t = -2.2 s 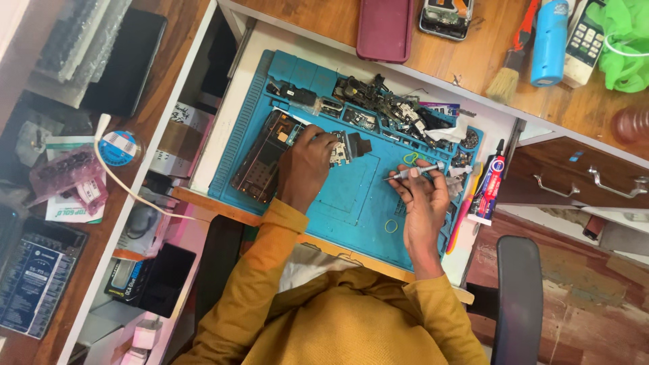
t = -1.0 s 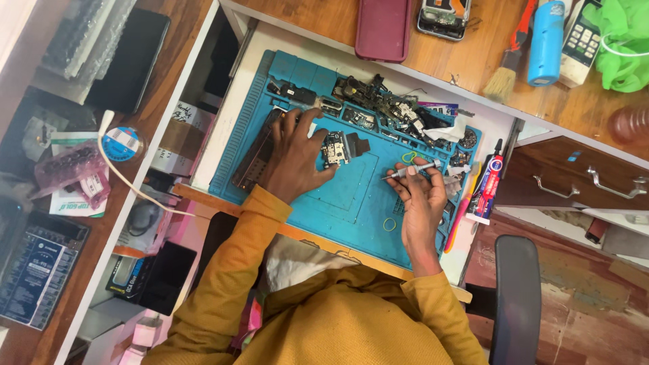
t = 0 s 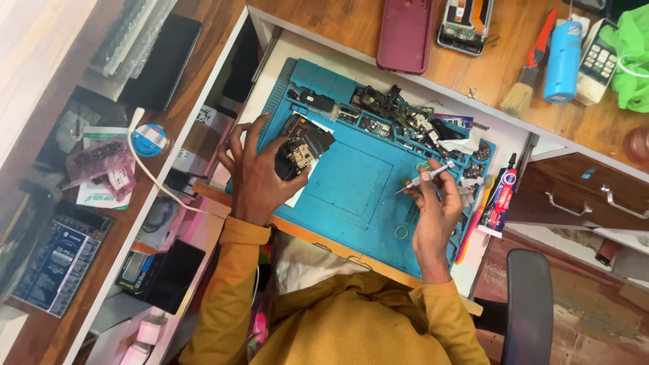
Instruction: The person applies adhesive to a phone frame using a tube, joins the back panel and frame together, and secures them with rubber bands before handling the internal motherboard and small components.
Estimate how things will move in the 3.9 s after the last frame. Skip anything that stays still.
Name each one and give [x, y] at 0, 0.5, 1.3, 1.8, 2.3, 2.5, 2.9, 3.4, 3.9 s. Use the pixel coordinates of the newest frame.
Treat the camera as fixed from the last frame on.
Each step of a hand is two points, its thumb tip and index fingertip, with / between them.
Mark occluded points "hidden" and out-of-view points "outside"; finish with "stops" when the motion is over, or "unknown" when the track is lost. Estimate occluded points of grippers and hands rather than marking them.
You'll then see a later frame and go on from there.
small silver screwdriver: [426, 176] [421, 175] [412, 175] [420, 172] [430, 175] [435, 177] [435, 178] [441, 180] [441, 178]
phone motherboard: [298, 154] [297, 151] [290, 154] [292, 154] [291, 153] [285, 152] stops
left hand: [307, 173]/[287, 143] [303, 173]/[280, 143] [303, 171]/[272, 148] [310, 181]/[263, 132] [305, 177]/[263, 129] [299, 176]/[260, 128] [302, 176]/[262, 126] [305, 113]/[287, 103] [302, 111]/[288, 94]
right hand: [426, 176]/[429, 162] [421, 175]/[425, 161] [411, 175]/[413, 162] [420, 171]/[423, 156] [431, 174]/[434, 159] [434, 175]/[439, 161] [435, 179]/[438, 164] [439, 178]/[444, 165] [439, 177]/[444, 165]

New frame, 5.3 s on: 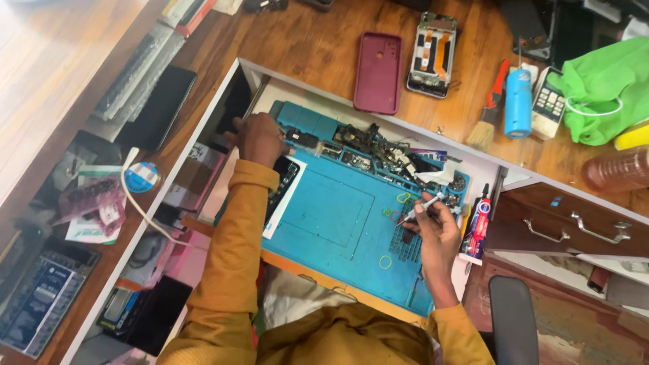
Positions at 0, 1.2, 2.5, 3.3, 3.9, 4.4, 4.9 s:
small silver screwdriver: [421, 208] [423, 208] [314, 229] [390, 215] [395, 230] [381, 211] [365, 220]
yellow rubber band: [403, 197] [403, 197] [403, 197] [403, 197] [403, 197] [413, 197] [423, 198]
green rubber band: [386, 213] [386, 213] [386, 213] hidden hidden hidden [422, 202]
left hand: [291, 153]/[275, 138] [276, 128]/[283, 120] [325, 226]/[328, 214] [375, 213]/[384, 209] [382, 225]/[389, 222] [387, 211]/[384, 205] [385, 226]/[386, 222]
right hand: [419, 207]/[422, 194] [423, 207]/[428, 195] [468, 231]/[479, 231] [387, 271]/[384, 267] [413, 208]/[416, 201] [409, 208]/[410, 201] [425, 201]/[427, 199]

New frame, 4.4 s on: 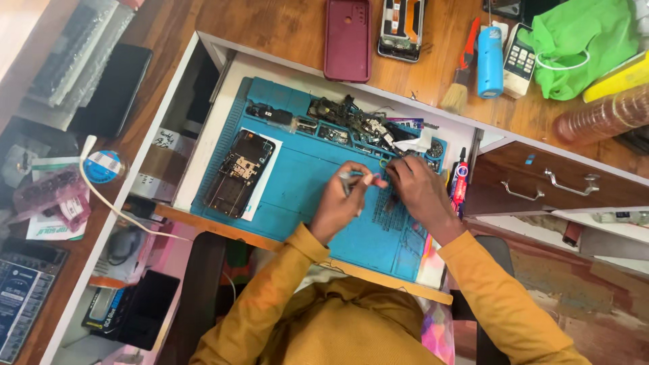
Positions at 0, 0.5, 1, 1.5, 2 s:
small silver screwdriver: [363, 178] [347, 189] [383, 208] [390, 213] [365, 209]
yellow rubber band: [394, 164] [406, 163] [408, 181] hidden hidden
green rubber band: hidden [404, 167] [410, 187] hidden hidden
left hand: [369, 178]/[366, 172] [368, 193]/[368, 189] [367, 213]/[374, 213] [382, 213]/[396, 200] [382, 217]/[392, 197]
right hand: [391, 174]/[392, 167] [407, 166]/[409, 164] [414, 186]/[405, 181] [399, 189]/[389, 188] [391, 190]/[379, 189]

